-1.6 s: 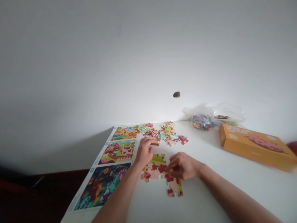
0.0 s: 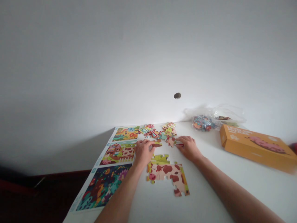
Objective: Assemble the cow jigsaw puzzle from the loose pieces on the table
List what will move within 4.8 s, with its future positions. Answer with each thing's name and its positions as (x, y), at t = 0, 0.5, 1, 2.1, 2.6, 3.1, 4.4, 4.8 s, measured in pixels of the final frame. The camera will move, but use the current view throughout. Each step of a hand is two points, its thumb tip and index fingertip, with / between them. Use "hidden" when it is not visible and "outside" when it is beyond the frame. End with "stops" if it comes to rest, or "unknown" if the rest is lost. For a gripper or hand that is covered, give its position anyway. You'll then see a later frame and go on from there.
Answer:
left hand: (153, 147)/(155, 144) (153, 148)/(154, 141) (151, 147)/(156, 142) (159, 150)/(161, 145) (160, 153)/(162, 146) (161, 153)/(163, 147) (161, 151)/(162, 144) (160, 150)/(161, 144)
right hand: (178, 145)/(175, 140) (181, 142)/(178, 138) (174, 150)/(170, 144) (174, 149)/(170, 141) (174, 147)/(169, 142) (174, 145)/(172, 143) (173, 144)/(169, 137) (169, 146)/(167, 138)

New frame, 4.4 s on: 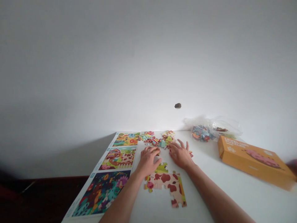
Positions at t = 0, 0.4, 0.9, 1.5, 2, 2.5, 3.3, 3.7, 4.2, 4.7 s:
brown and green puzzle piece: (157, 153) (157, 153) (157, 152) (154, 151) (156, 153) (155, 151) (156, 152) (160, 152) (160, 151) (163, 151)
yellow-green patterned puzzle piece: (170, 140) (170, 140) (171, 142) (175, 140) (176, 143) (170, 146) (164, 147) (165, 147) (168, 148) (171, 147)
left hand: (160, 159)/(161, 152) (160, 158)/(161, 152) (159, 157)/(159, 150) (155, 155)/(155, 149) (155, 156)/(157, 152) (153, 154)/(155, 150) (154, 155)/(156, 152) (157, 159)/(160, 153) (155, 156)/(157, 151) (153, 155)/(157, 153)
right hand: (172, 152)/(168, 146) (168, 154)/(166, 146) (167, 155)/(165, 149) (172, 152)/(170, 147) (178, 147)/(178, 139) (174, 152)/(171, 144) (173, 154)/(167, 150) (169, 156)/(167, 146) (175, 150)/(170, 146) (175, 151)/(171, 147)

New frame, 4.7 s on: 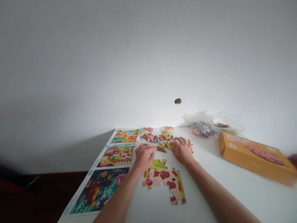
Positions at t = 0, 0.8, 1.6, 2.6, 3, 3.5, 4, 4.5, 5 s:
pink cow-spotted puzzle piece: hidden hidden hidden (174, 140) (162, 143) (150, 143) (151, 144) (154, 142) (164, 148)
yellow-green patterned puzzle piece: (170, 144) (168, 142) (165, 141) (165, 141) (165, 141) (165, 141) hidden hidden hidden
left hand: (152, 152)/(156, 150) (152, 150)/(150, 142) (158, 157)/(160, 148) (159, 156)/(162, 146) (159, 152)/(161, 148) (151, 150)/(152, 143) (151, 149)/(151, 144) (153, 147)/(152, 139) (159, 154)/(160, 142)
right hand: (174, 148)/(170, 144) (172, 149)/(168, 146) (175, 148)/(172, 140) (175, 144)/(176, 138) (166, 156)/(164, 147) (174, 148)/(174, 142) (170, 152)/(166, 144) (169, 150)/(169, 138) (168, 148)/(167, 142)

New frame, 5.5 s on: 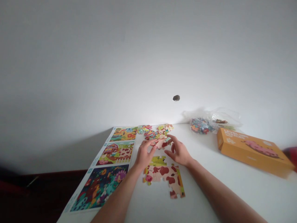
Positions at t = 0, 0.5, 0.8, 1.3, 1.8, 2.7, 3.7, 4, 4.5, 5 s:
pink cow-spotted puzzle piece: (160, 144) (158, 143) (159, 144) (158, 144) (160, 149) (161, 147) (158, 150) (157, 150) (157, 149) (160, 151)
right hand: (166, 152)/(167, 137) (166, 162)/(166, 136) (167, 164)/(165, 138) (166, 160)/(164, 138) (166, 154)/(163, 142) (166, 154)/(164, 142) (166, 157)/(163, 148) (166, 156)/(163, 147) (169, 152)/(164, 146) (166, 155)/(162, 146)

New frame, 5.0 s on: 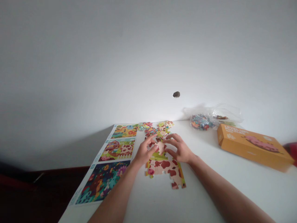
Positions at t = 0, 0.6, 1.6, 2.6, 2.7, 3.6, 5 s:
pink cow-spotted puzzle piece: (161, 147) (159, 147) (162, 160) (165, 175) (165, 175) (165, 180) (164, 181)
left hand: (158, 145)/(157, 135) (157, 143)/(156, 138) (160, 155)/(159, 153) (160, 159)/(162, 160) (159, 158)/(161, 158) (162, 172)/(161, 162) (164, 173)/(164, 160)
right hand: (167, 150)/(162, 142) (166, 152)/(163, 144) (169, 163)/(163, 143) (166, 169)/(165, 167) (166, 169)/(165, 167) (168, 172)/(166, 168) (170, 163)/(168, 160)

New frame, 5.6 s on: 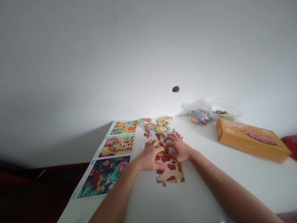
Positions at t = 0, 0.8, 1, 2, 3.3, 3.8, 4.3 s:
left hand: (165, 171)/(165, 154) (155, 156)/(159, 152) (156, 157)/(159, 152) (149, 142)/(149, 138) (154, 143)/(159, 139) (154, 143)/(157, 138) (151, 140)/(151, 136)
right hand: (168, 157)/(167, 153) (166, 172)/(159, 155) (167, 173)/(162, 158) (169, 142)/(168, 137) (163, 147)/(161, 135) (165, 144)/(164, 134) (168, 140)/(169, 132)

